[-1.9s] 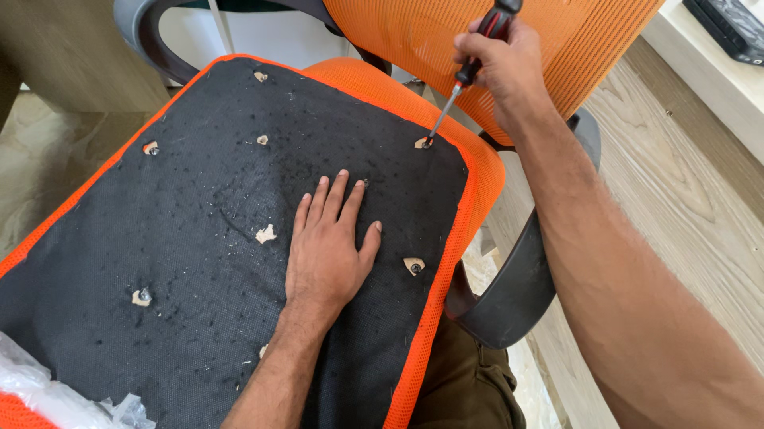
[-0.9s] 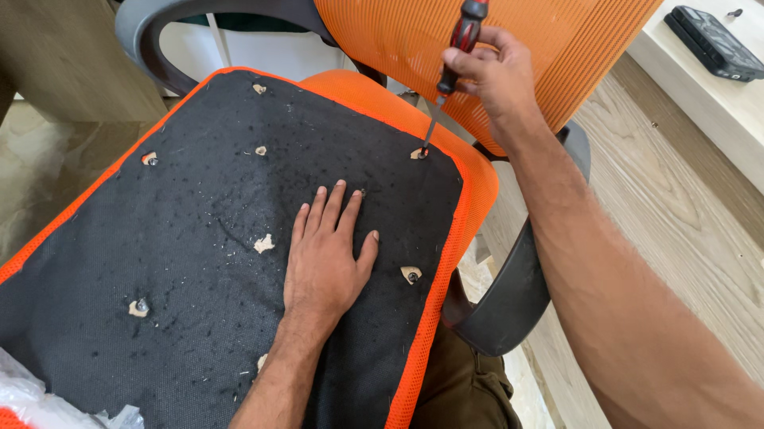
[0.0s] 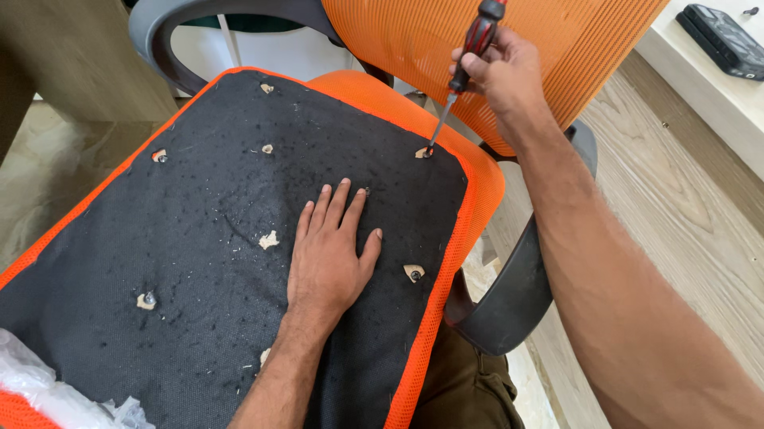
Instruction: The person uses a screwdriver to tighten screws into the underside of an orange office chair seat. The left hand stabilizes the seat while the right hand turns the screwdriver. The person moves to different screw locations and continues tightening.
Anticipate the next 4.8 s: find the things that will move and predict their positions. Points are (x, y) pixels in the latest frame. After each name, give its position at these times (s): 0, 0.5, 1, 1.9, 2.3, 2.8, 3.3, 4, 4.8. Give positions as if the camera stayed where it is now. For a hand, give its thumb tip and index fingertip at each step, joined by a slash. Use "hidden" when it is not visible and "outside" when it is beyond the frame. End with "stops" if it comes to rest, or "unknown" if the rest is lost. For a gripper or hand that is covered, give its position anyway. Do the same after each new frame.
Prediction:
red and black screwdriver: (462, 76) (459, 76) (466, 80) (500, 67) hidden hidden hidden hidden outside
right hand: (466, 56)/(470, 32) (457, 61)/(470, 35) (461, 61)/(474, 34) (507, 39)/(520, 35) outside (757, 89)/outside outside outside (761, 75)/outside

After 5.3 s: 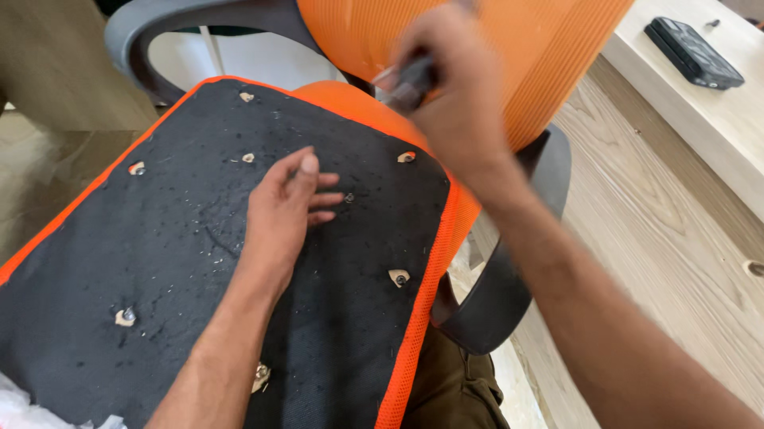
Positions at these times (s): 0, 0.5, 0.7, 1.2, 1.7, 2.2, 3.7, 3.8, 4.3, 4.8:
red and black screwdriver: (413, 83) (292, 132) (303, 96) (327, 56) (287, 74) (244, 72) (256, 80) (258, 84) (265, 82) (265, 92)
small black screw: hidden hidden hidden (307, 113) (252, 134) (227, 137) (230, 145) stops
left hand: (313, 161)/(313, 152) (261, 150)/(272, 158) (213, 145)/(216, 145) (227, 153)/(225, 148) (234, 165)/(225, 146) (240, 177)/(228, 154) (251, 171)/(222, 147) (253, 172)/(222, 147) (253, 177)/(223, 151) (255, 179)/(223, 152)
right hand: (392, 85)/(406, 62) (284, 159)/(279, 136) (302, 117)/(279, 93) (301, 51)/(310, 48) (286, 53)/(281, 42) (240, 49)/(238, 35) (253, 65)/(257, 30) (255, 70)/(266, 45) (264, 75)/(270, 44) (263, 79)/(272, 57)

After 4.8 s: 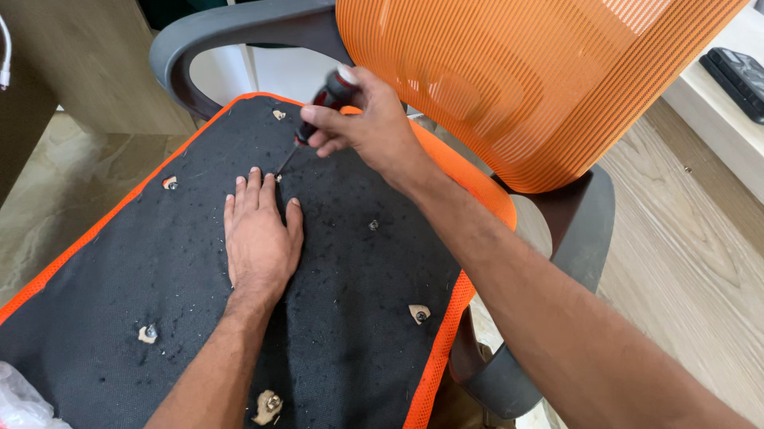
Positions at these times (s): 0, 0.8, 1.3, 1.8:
right hand: (311, 110)/(320, 89) (314, 123)/(322, 105) (325, 112)/(328, 84) (319, 115)/(327, 98)

